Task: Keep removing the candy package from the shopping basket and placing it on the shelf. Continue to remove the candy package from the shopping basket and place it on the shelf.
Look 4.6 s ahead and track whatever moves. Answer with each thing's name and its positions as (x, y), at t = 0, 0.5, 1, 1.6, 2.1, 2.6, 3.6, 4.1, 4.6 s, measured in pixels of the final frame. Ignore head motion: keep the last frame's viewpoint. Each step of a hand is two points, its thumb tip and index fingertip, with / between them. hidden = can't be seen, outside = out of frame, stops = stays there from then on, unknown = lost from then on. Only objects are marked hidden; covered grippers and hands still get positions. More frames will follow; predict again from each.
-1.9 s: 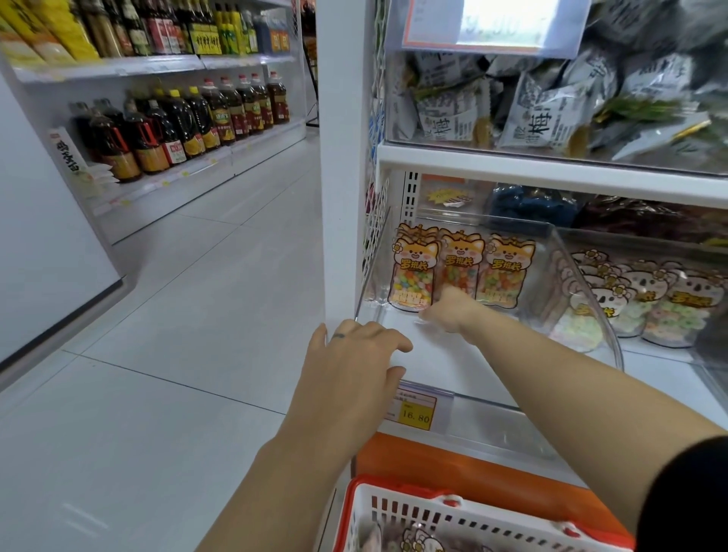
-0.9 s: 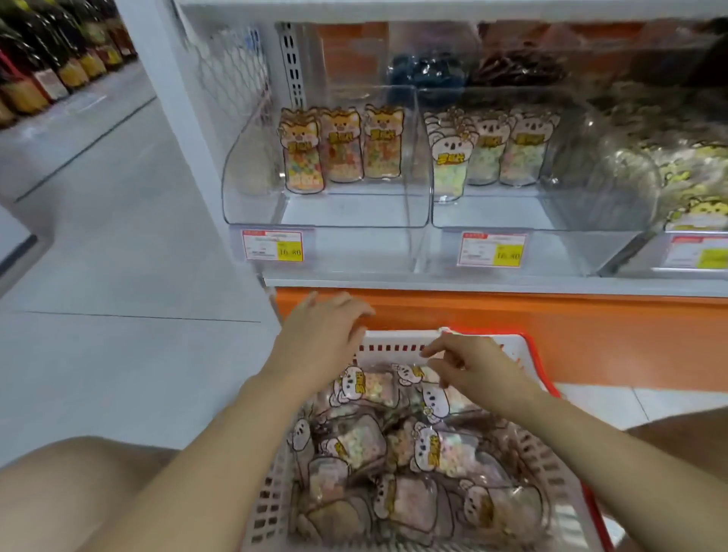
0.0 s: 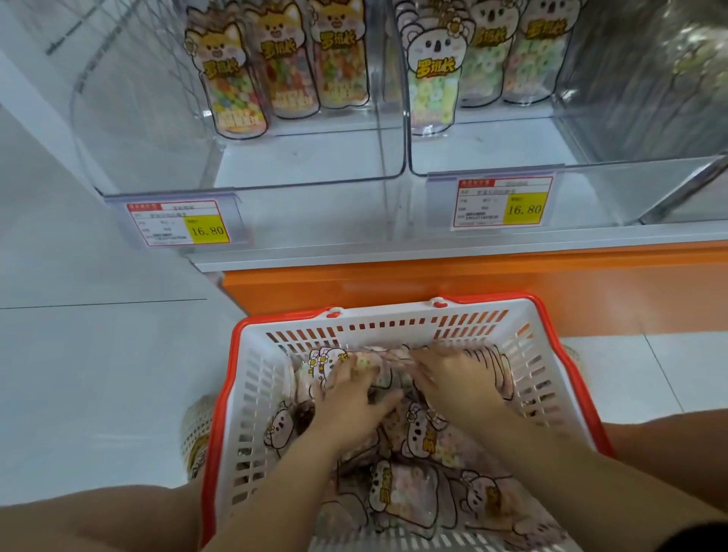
bunch of koala candy packages: (350, 368) (365, 370) (357, 379) (398, 360) (489, 285) outside (493, 79) (488, 79) (486, 78)
left hand: (405, 391)/(380, 370) (370, 369)/(364, 373) (363, 377)/(352, 365) (377, 341)/(403, 352) (483, 334)/(467, 273) (604, 93)/outside (411, 32)/(418, 6) (408, 54)/(427, 21) (404, 56)/(413, 40)
right hand: (411, 368)/(409, 361) (447, 397)/(424, 345) (449, 392)/(452, 369) (399, 368)/(415, 329) (520, 293)/(492, 224) (616, 73)/outside (505, 83)/(526, 1) (496, 83)/(516, 52) (505, 80)/(503, 67)

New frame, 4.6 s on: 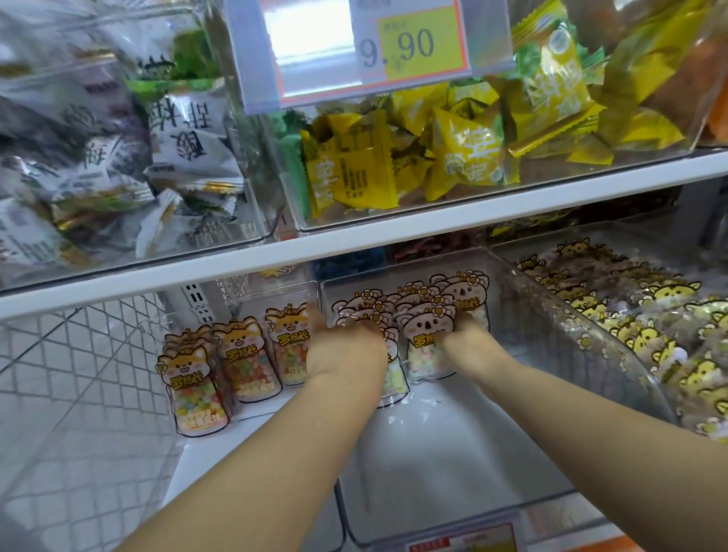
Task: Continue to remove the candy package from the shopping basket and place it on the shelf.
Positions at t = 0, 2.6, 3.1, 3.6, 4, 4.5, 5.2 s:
right hand: (445, 343)/(441, 329) (445, 300)/(441, 327) (427, 334)/(441, 346) (429, 339)/(449, 346) (420, 354)/(443, 343) (434, 357)/(463, 341) outside

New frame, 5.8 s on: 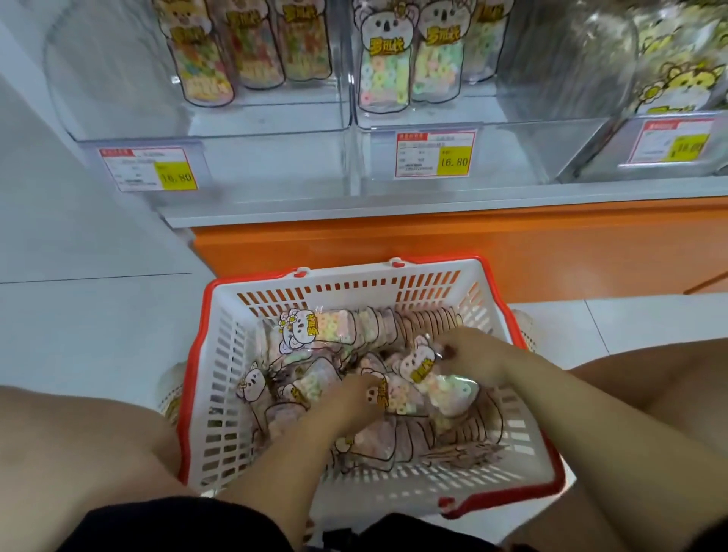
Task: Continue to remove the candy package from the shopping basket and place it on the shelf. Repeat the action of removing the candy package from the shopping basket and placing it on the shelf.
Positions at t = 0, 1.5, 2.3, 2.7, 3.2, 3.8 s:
bunch of koala candy packages: (439, 381) (449, 240) (492, 149) (511, 84) (534, 64) outside
left hand: (384, 406)/(384, 377) (417, 244)/(416, 230) (480, 161)/(464, 136) (492, 105)/(465, 86) (518, 122)/(487, 42) (530, 34)/outside
right hand: (437, 371)/(451, 370) (465, 253)/(462, 242) (494, 219)/(501, 211) (533, 177)/(553, 226) (591, 130)/outside (537, 32)/outside

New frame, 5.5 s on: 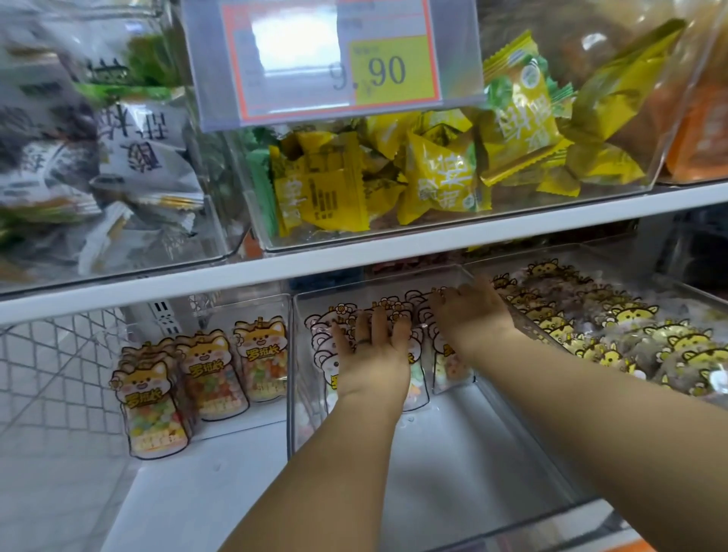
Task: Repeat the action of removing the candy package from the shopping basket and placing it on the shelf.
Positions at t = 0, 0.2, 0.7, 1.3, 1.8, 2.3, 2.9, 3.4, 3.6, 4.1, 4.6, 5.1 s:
left hand: (377, 381)/(390, 332) (382, 367)/(392, 342) (385, 361)/(402, 307) (371, 416)/(396, 368) outside outside outside outside outside outside outside outside
right hand: (449, 317)/(440, 299) (467, 340)/(458, 324) (459, 383)/(458, 317) (444, 436)/(429, 383) outside outside outside outside outside outside outside outside

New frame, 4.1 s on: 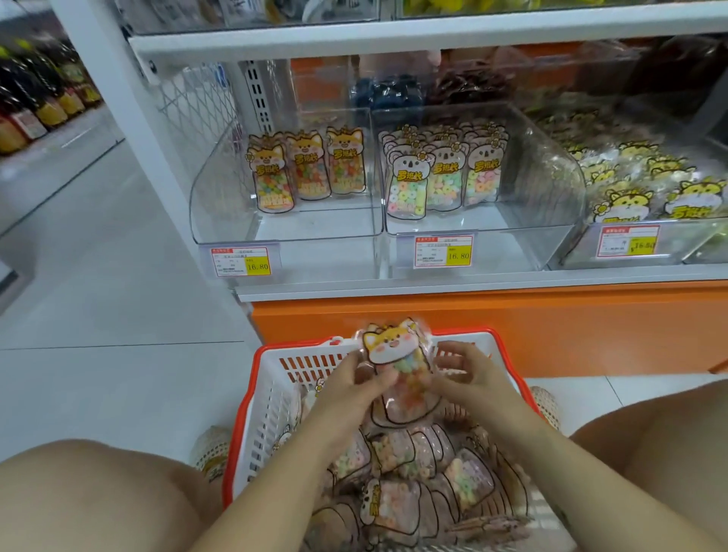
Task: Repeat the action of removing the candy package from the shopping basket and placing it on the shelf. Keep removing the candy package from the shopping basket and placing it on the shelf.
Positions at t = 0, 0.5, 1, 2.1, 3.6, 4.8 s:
bunch of orange fox candy packages: (399, 370) (405, 368) (427, 351) (376, 294) (328, 185) (334, 186)
left hand: (407, 370)/(392, 353) (398, 368)/(386, 350) (428, 370)/(390, 318) (383, 319)/(361, 263) (288, 222)/(291, 213) (298, 229)/(298, 204)
right hand: (417, 381)/(435, 347) (435, 375)/(433, 371) (427, 364)/(437, 349) (364, 297)/(378, 271) (334, 189)/(339, 164) (343, 195)/(356, 174)

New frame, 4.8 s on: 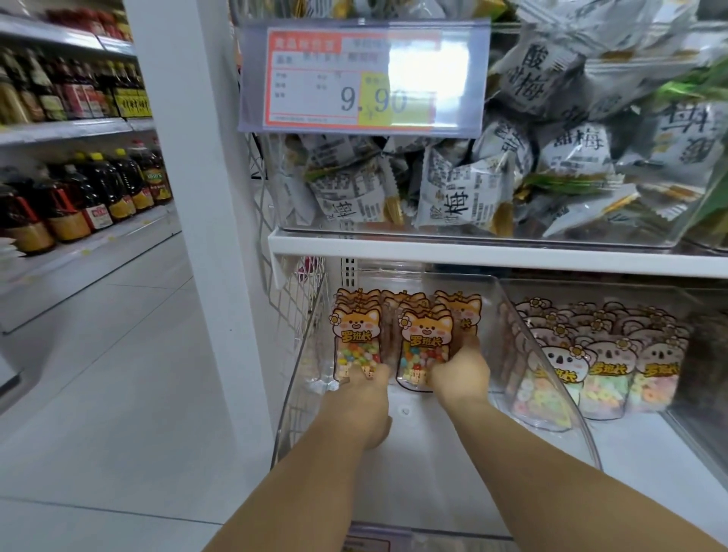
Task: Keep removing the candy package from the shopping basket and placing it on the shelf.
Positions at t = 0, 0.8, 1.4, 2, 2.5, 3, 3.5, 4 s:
bunch of orange fox candy packages: (424, 348) (402, 348) (404, 347) (403, 347) (396, 339) stops
left hand: (386, 418)/(385, 375) (380, 393)/(363, 353) (385, 404)/(391, 356) (377, 413)/(389, 363) (458, 515)/(458, 444) outside outside outside
right hand: (442, 369)/(458, 341) (408, 368)/(434, 345) (414, 382)/(423, 364) (414, 389)/(425, 370) (534, 536)/(509, 454) outside outside outside

